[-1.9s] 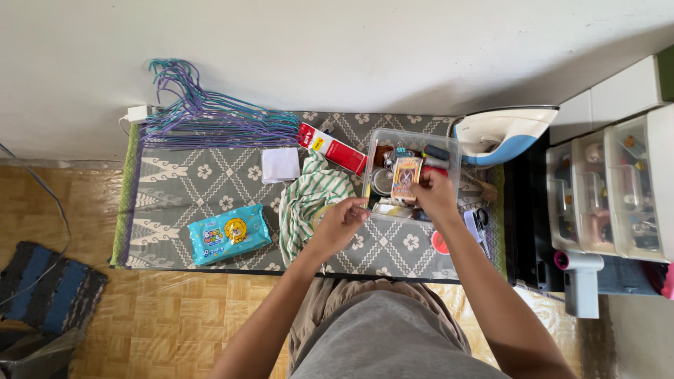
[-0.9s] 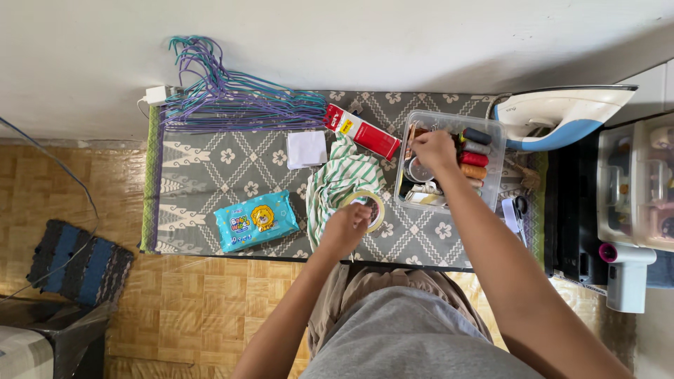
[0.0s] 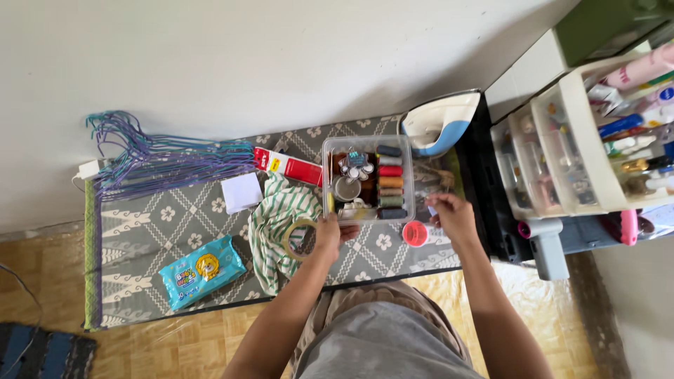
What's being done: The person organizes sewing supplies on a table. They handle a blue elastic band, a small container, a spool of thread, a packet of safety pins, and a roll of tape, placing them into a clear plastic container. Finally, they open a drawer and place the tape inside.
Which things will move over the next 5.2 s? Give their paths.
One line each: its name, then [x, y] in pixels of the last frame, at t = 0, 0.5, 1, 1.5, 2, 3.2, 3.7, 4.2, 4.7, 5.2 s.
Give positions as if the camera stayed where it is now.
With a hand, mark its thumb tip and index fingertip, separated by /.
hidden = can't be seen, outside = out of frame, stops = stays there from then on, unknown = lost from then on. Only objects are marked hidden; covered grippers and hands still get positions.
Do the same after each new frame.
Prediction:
clear plastic sewing box: [368, 179] [370, 145] stops
small round red container: [415, 234] [415, 234] [415, 234] [406, 228] [356, 153] [347, 154] stops
pale blue elastic band: [432, 208] [443, 216] [439, 213] [442, 210] [434, 217] [374, 161] [354, 180] stops
black-handled scissors: [449, 213] [451, 210] [445, 207] [451, 204] [425, 217] [343, 221] [334, 215] [354, 164] [342, 165] [343, 162]
left hand: [333, 210]/[338, 215] [339, 182]/[354, 187] [383, 206]/[381, 205] [411, 243]/[409, 223] [361, 166]/[357, 155] [339, 247]/[340, 236] [324, 235]/[326, 229] [332, 188]/[330, 175] [310, 208]/[309, 201] [304, 181]/[304, 169]
right hand: [435, 200]/[430, 196] [448, 209]/[446, 204] [436, 230]/[446, 215] [441, 228]/[450, 225] [428, 231]/[428, 229] [386, 174]/[384, 156] [374, 174]/[366, 164] [362, 163]/[358, 154] [339, 172]/[342, 165] [317, 179]/[315, 173]

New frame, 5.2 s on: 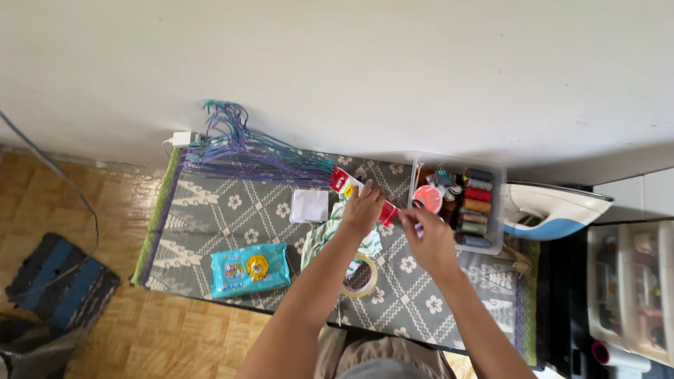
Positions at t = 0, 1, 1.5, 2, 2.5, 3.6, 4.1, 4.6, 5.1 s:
long red and white packet: [354, 191] [418, 255] [510, 279] [493, 275] [499, 283] stops
roll of clear tape: [358, 276] [358, 276] [358, 276] [358, 276] [358, 276] [421, 291] [456, 342] outside outside
left hand: [377, 207]/[381, 194] [423, 261]/[429, 264] [464, 285]/[499, 270] [426, 312]/[436, 297] [327, 262]/[324, 245] [406, 262]/[409, 273] [460, 306]/[450, 318] outside outside
right hand: [405, 219]/[405, 212] [435, 261]/[415, 253] [514, 308]/[530, 292] [499, 312]/[516, 291] [395, 283]/[399, 273] [470, 286]/[441, 276] [490, 319]/[463, 326] outside outside

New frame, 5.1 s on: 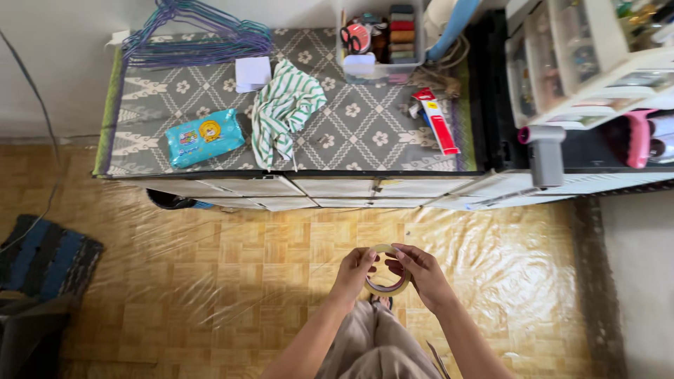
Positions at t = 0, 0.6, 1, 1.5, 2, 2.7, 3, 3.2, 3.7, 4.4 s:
roll of clear tape: [385, 271] [345, 257] [353, 244] [355, 235] [363, 243] [365, 239] [363, 235] [361, 234] [338, 223] [299, 231]
white plastic cabinet door: [398, 203] [398, 203] [382, 234] [380, 233] [372, 248] stops
white plastic cabinet door: [343, 202] [343, 202] [343, 202] [343, 202] [343, 202] [330, 227] [330, 238] [326, 242] [275, 272] [275, 272]
left hand: [373, 252]/[376, 255] [338, 255]/[339, 257] [348, 242]/[348, 244] [354, 227]/[354, 228] [368, 229]/[368, 229] [353, 212]/[357, 206] [348, 238]/[348, 230] [335, 259]/[335, 252] [339, 267]/[339, 261] [345, 243]/[344, 240]
right hand: [401, 254]/[393, 248] [368, 259]/[369, 250] [375, 239]/[372, 232] [378, 247]/[380, 236] [383, 245]/[379, 241] [382, 241]/[382, 241] [382, 237]/[381, 237] [381, 232]/[381, 231] [357, 215]/[357, 213] [362, 221]/[361, 214]

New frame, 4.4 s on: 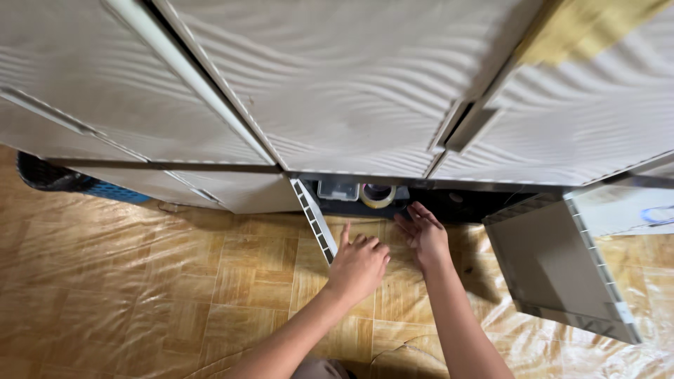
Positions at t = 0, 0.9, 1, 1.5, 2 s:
left hand: [391, 257]/[387, 249] [314, 104]/[319, 93] [321, 115]/[326, 93] outside outside
right hand: [419, 217]/[415, 205] [433, 75]/[461, 29] [427, 68]/[467, 20] [405, 92]/[443, 53] [484, 84]/[503, 44]

